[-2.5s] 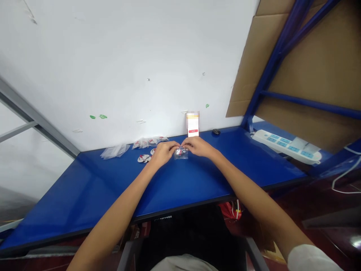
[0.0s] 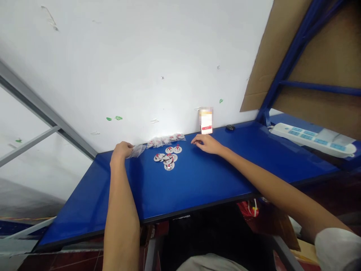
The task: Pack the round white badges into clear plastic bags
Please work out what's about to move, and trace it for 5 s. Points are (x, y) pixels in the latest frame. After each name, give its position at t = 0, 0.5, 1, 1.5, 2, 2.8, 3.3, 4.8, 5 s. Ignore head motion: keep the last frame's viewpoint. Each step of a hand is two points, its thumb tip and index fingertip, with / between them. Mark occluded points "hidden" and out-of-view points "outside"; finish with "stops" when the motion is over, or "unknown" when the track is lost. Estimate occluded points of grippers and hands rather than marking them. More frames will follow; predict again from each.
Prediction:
clear plastic bag: hidden hidden (130, 148) (136, 141) (184, 141) (189, 142) (189, 141) (195, 143) (195, 142)
left hand: (133, 152)/(134, 150) (121, 139)/(120, 137) (135, 144)/(128, 145) (142, 127)/(138, 131) (191, 139)/(185, 140) (188, 139)/(186, 140) (187, 137)/(188, 139) (185, 141)/(190, 139) (174, 139)/(177, 138)
right hand: (197, 143)/(191, 144) (196, 143)/(189, 141) (196, 144)/(189, 142) (193, 141)/(187, 134) (188, 152)/(184, 134) (190, 151)/(186, 134) (192, 149)/(186, 136) (192, 152)/(189, 146) (192, 152)/(190, 147)

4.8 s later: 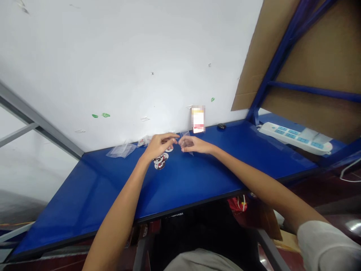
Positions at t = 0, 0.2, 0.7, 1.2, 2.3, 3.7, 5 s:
round white badge: (160, 149) (160, 149) (164, 148) (174, 131) (179, 143) (188, 144) (180, 148)
left hand: (174, 140)/(180, 138) (164, 138)/(167, 138) (169, 146)/(170, 147) (173, 131)/(171, 131) (180, 142)/(181, 142) (184, 142)/(185, 141) (177, 137)/(177, 139)
right hand: (182, 151)/(180, 145) (182, 151)/(180, 146) (180, 156)/(178, 151) (184, 146)/(179, 149) (181, 155)/(177, 151) (190, 141)/(182, 144) (181, 144)/(173, 143)

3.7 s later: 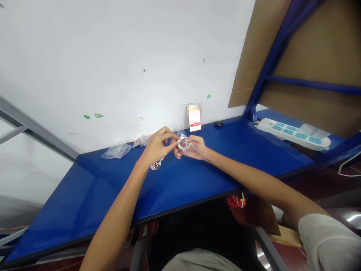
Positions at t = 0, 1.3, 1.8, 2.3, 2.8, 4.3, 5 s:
clear plastic bag: (183, 142) (173, 143) (176, 148) (179, 144) (178, 146) (178, 149) (181, 148)
round white badge: (183, 144) (175, 148) (178, 154) (181, 152) (180, 153) stops
round white badge: (160, 149) (160, 149) (160, 149) (160, 149) (157, 149) (165, 150) (169, 151)
left hand: (179, 143)/(180, 140) (171, 137)/(172, 139) (172, 142)/(176, 144) (157, 148)/(159, 145) (156, 149)/(158, 147) (175, 143)/(178, 148) (174, 140)/(176, 141)
right hand: (185, 141)/(177, 144) (176, 145)/(168, 143) (173, 151)/(169, 151) (175, 147)/(171, 147) (175, 150)/(170, 150) stops

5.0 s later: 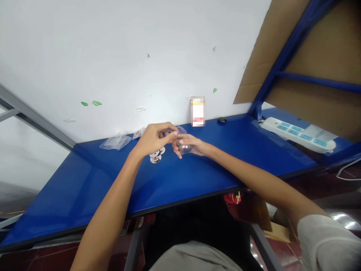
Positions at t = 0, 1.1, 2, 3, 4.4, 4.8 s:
clear plastic bag: (183, 142) (175, 130) (179, 137) (178, 139) (170, 129) (175, 128)
round white badge: (185, 148) (175, 134) (179, 137) (179, 138) hidden hidden
round white badge: (180, 141) (175, 133) (179, 136) (179, 137) hidden hidden
left hand: (177, 132)/(178, 134) (171, 125)/(169, 128) (171, 130)/(175, 127) (174, 135)/(176, 134) (143, 126)/(146, 125) (141, 126)/(143, 126)
right hand: (179, 142)/(173, 144) (182, 129)/(180, 130) (182, 130)/(182, 129) (182, 134)/(181, 133) (169, 130)/(170, 131) (179, 131)/(176, 130)

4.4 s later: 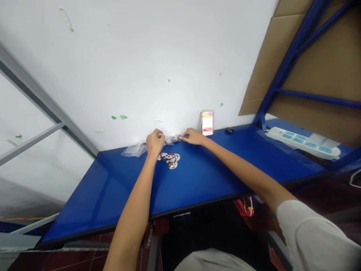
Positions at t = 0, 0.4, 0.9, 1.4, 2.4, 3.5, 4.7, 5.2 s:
clear plastic bag: hidden hidden hidden (142, 148) (190, 146) (187, 150) (189, 153) (192, 146)
left hand: (161, 135)/(163, 134) (160, 135)/(161, 135) (142, 148)/(139, 147) (143, 142)/(138, 145) (196, 146)/(188, 150) (188, 146)/(182, 151) (188, 150)/(189, 154) (167, 149)/(168, 149)
right hand: (182, 138)/(183, 139) (193, 139)/(189, 138) (199, 137)/(196, 138) (199, 134)/(196, 136) (193, 157)/(190, 135) (191, 155)/(186, 143) (192, 160)/(190, 151) (195, 152)/(195, 146)

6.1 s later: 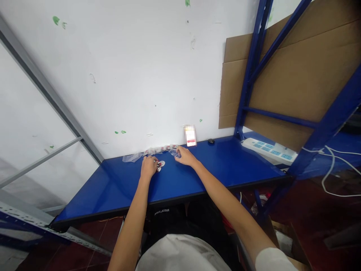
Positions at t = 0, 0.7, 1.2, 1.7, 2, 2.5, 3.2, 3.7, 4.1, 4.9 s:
clear plastic bag: (174, 153) (171, 155) (170, 156) (169, 157) (169, 158) (168, 158) (169, 157) (169, 159) (170, 159) (182, 148)
round white badge: (156, 162) (159, 156) (164, 156) (164, 157) (166, 158) (167, 158) (170, 157) (170, 159) (171, 159) (181, 148)
left hand: (157, 161)/(159, 163) (162, 153)/(158, 152) (163, 154)/(161, 155) (162, 155)/(162, 158) (163, 155)/(163, 157) (164, 155)/(164, 156) (167, 158)/(166, 156) (168, 159)/(166, 157) (166, 157)/(165, 158) (159, 149)/(159, 149)
right hand: (176, 158)/(177, 153) (172, 161)/(173, 154) (171, 163)/(172, 155) (169, 164)/(170, 153) (169, 165)/(169, 154) (169, 165)/(169, 154) (170, 164)/(169, 154) (170, 164)/(170, 155) (170, 164)/(170, 157) (178, 146)/(180, 147)

